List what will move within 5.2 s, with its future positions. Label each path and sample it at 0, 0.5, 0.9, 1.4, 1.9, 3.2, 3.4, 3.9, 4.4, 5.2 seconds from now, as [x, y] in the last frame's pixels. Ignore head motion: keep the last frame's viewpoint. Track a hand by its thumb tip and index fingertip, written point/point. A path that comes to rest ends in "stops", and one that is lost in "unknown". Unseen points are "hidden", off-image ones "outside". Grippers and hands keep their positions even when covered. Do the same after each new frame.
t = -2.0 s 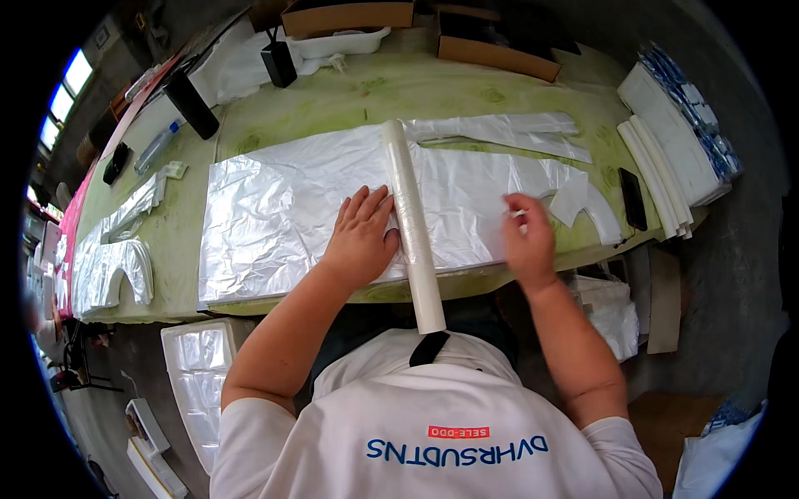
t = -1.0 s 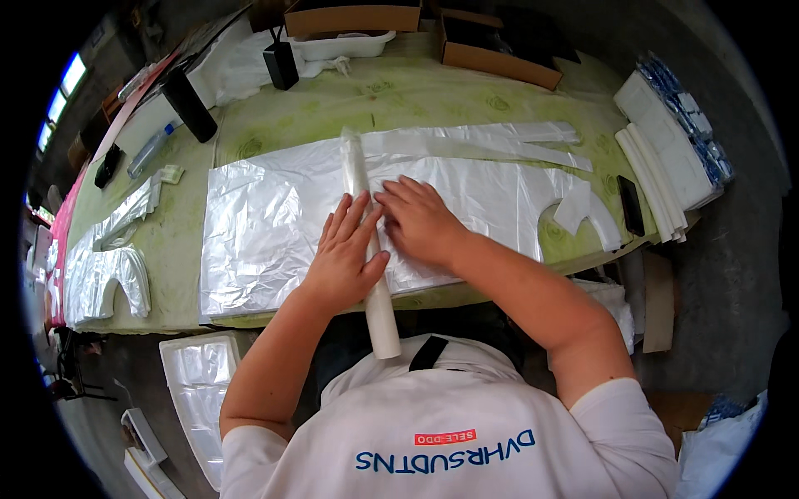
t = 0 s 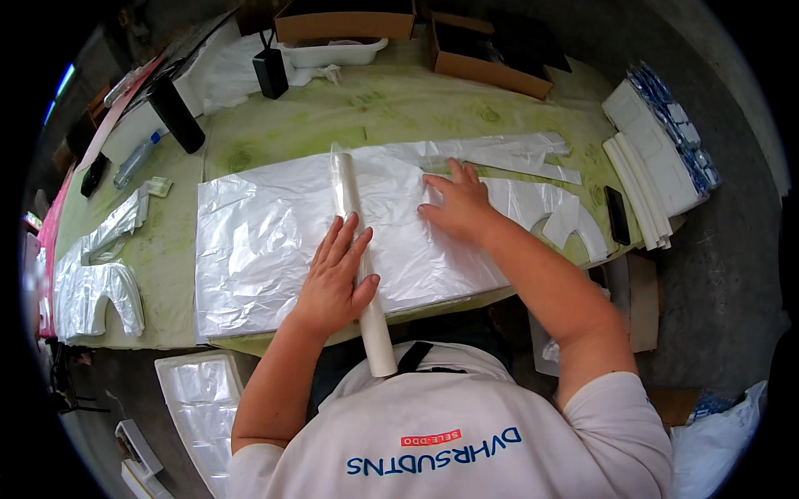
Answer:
white rolling tube: [358, 262] [355, 265] [325, 267] [244, 282] [207, 293] [250, 308] [256, 320] [341, 358] [336, 333] [402, 300]
white plastic apron: [343, 237] [324, 238] [298, 243] [236, 262] [202, 264] [250, 269] [253, 277] [328, 303] [328, 303] [380, 280]
left hand: [368, 279]/[367, 232] [363, 286]/[360, 258] [333, 289]/[329, 274] [253, 308]/[232, 267] [228, 298]/[193, 268] [269, 341]/[234, 288] [275, 343]/[239, 299] [337, 337]/[309, 297] [351, 373]/[320, 340] [373, 253]/[373, 235]
right hand: [427, 207]/[435, 174] [359, 304]/[337, 282] [399, 325]/[387, 317] [406, 346]/[394, 341] [412, 346]/[401, 343] [408, 351]/[396, 347] [406, 351]/[395, 347] [357, 329]/[347, 327] [353, 349]/[347, 355] [430, 330]/[426, 318]

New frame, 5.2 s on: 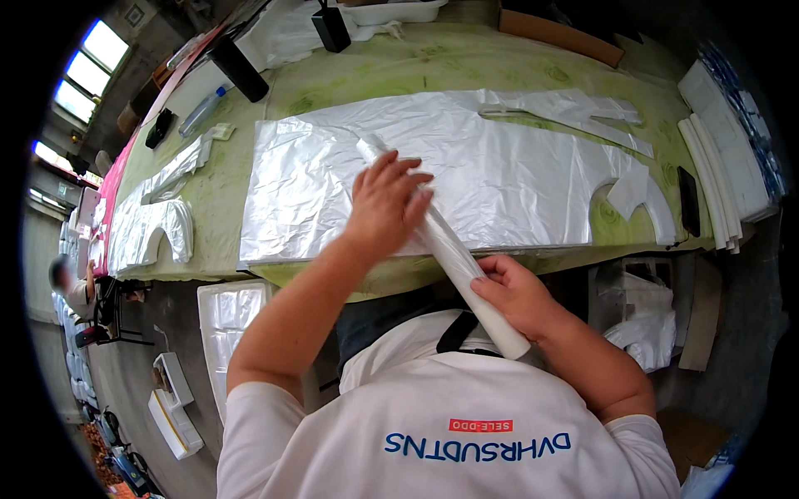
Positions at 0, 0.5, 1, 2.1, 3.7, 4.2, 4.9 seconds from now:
white rolling tube: [442, 243] [465, 252] [443, 233] [460, 208] [484, 127] stops
white plastic apron: [424, 222] [445, 228] [429, 217] [422, 223] [418, 222] [413, 245] [419, 237]
left hand: [421, 193]/[423, 177] [388, 161]/[377, 156] [368, 130]/[369, 133] [418, 286]/[446, 243] [412, 259]/[412, 209] [387, 263]/[408, 232] [391, 250]/[387, 236]
right hand: [470, 283]/[470, 271] [496, 308]/[499, 285] [476, 311]/[481, 279] [556, 249]/[559, 213] [438, 251]/[444, 222] [445, 249]/[429, 228] [440, 236]/[435, 224]

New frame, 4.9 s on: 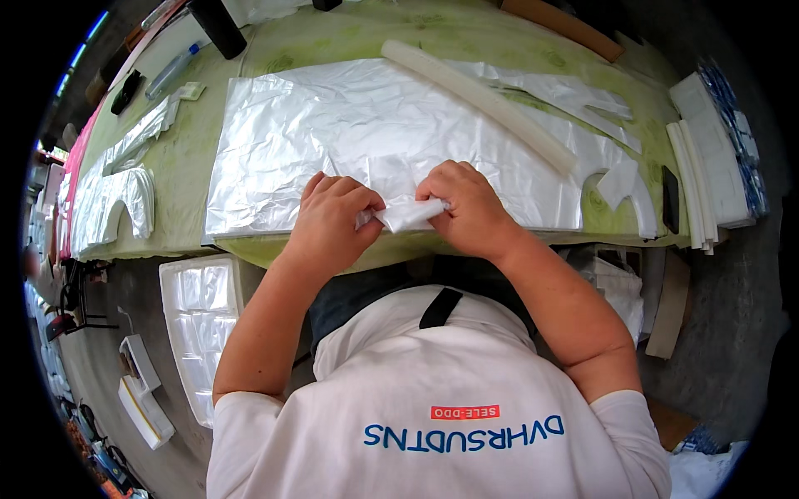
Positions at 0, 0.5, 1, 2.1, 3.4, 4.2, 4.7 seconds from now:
white rolling tube: [484, 102] [484, 102] [484, 102] [484, 102] [484, 102] [469, 139] [467, 180]
white plastic apron: [406, 210] [398, 194] [392, 188] [413, 269] [202, 327] hidden hidden
left hand: [374, 222]/[372, 207] [372, 213]/[367, 208] [393, 215]/[391, 172] [381, 251]/[385, 237] [199, 321]/[192, 311] [493, 189]/[504, 151] [491, 219]/[509, 182]
right hand: [429, 210]/[425, 196] [424, 204]/[431, 199] [420, 191]/[425, 191] [431, 247]/[433, 235] [512, 227]/[512, 216] [505, 242]/[513, 198] [472, 283]/[484, 234]

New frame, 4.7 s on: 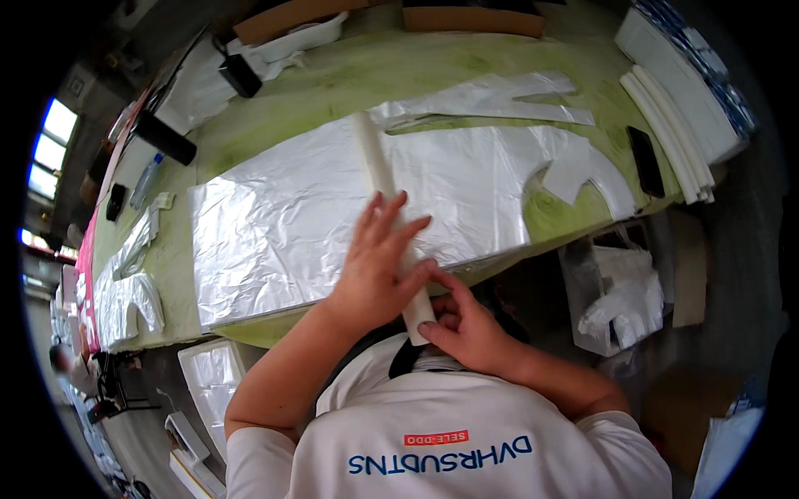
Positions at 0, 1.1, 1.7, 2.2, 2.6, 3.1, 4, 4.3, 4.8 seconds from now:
white rolling tube: [393, 231] [380, 229] [380, 229] [380, 229] [380, 229] [380, 229] [380, 229] [377, 227] [348, 237]
white plastic apron: [368, 206] [414, 185] [404, 195] [402, 192] [403, 189] [397, 182] [347, 204] stops
left hand: [421, 264]/[425, 223] [482, 231]/[473, 210] [466, 199]/[461, 194] [474, 205]/[464, 200] [470, 199]/[461, 198] [518, 123]/[504, 122] [269, 193]/[254, 178] [357, 236]/[348, 211] [347, 220]/[347, 211]
right hand: [421, 330]/[429, 275] [553, 199]/[565, 169] [501, 238]/[497, 217] [540, 224]/[539, 211] [523, 158]/[531, 127] [524, 162]/[520, 137] [556, 147]/[561, 129] [462, 234]/[455, 211] [377, 273]/[364, 252]

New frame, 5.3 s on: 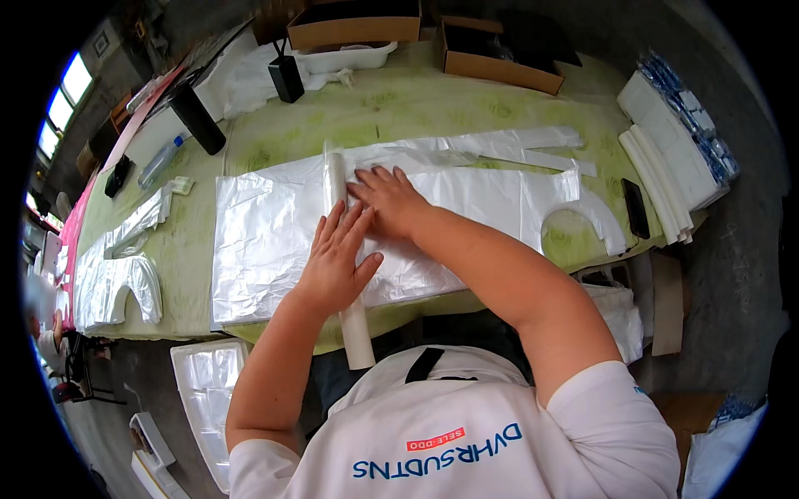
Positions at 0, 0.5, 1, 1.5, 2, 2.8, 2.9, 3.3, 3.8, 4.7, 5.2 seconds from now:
white rolling tube: [345, 259] [350, 254] [347, 257] [338, 260] [275, 267] [208, 278] [221, 277] [364, 287] [382, 299] [410, 279] [425, 284]
white plastic apron: [337, 235] [347, 230] [333, 234] [313, 235] [266, 248] [204, 253] [213, 244] [344, 241] [364, 266] [391, 251] [400, 261]
left hand: [377, 258]/[369, 210] [370, 260]/[367, 213] [370, 254]/[358, 209] [356, 271]/[360, 246] [279, 293]/[271, 267] [215, 280]/[190, 244] [229, 284]/[202, 243] [361, 278]/[328, 242] [417, 338]/[356, 294] [391, 259]/[394, 232] [343, 197]/[329, 189]
right hand: [361, 217]/[354, 183] [588, 141]/[599, 135] [395, 198]/[397, 157] [352, 288]/[332, 277] [398, 349]/[381, 343] [418, 349]/[406, 347] [418, 349]/[406, 345] [402, 346]/[389, 308] [404, 303]/[393, 303] [434, 313]/[427, 296] [462, 322]/[455, 298]

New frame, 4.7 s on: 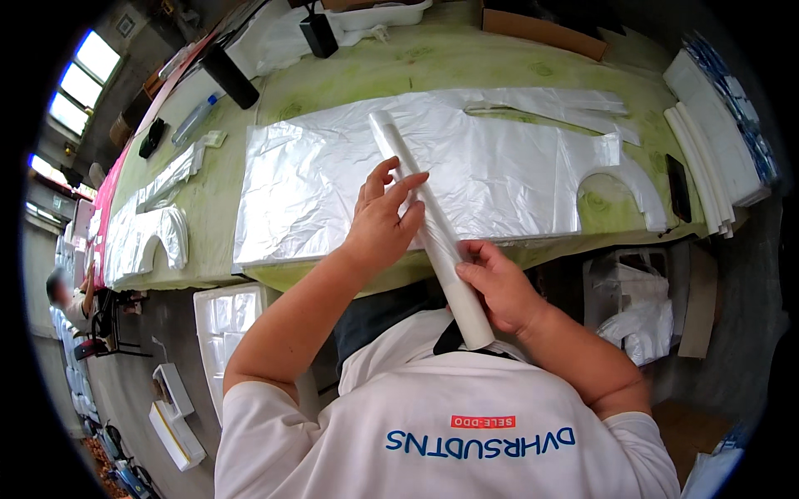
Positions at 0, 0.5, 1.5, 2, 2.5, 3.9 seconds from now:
white rolling tube: [433, 228] [449, 236] [481, 265] [550, 315] [449, 181] [493, 130]
white plastic apron: [418, 200] [427, 211] [421, 202] [421, 199] [418, 223] [428, 227]
left hand: [416, 207]/[421, 179] [371, 144]/[359, 138] [359, 134]/[354, 133] [360, 126]/[339, 105] [416, 268]/[448, 246] [410, 256]/[397, 202]
right hand: [456, 266]/[452, 249] [485, 280]/[481, 254] [523, 343]/[528, 294] [590, 383]/[592, 348] [538, 215]/[533, 178] [440, 238]/[430, 228]

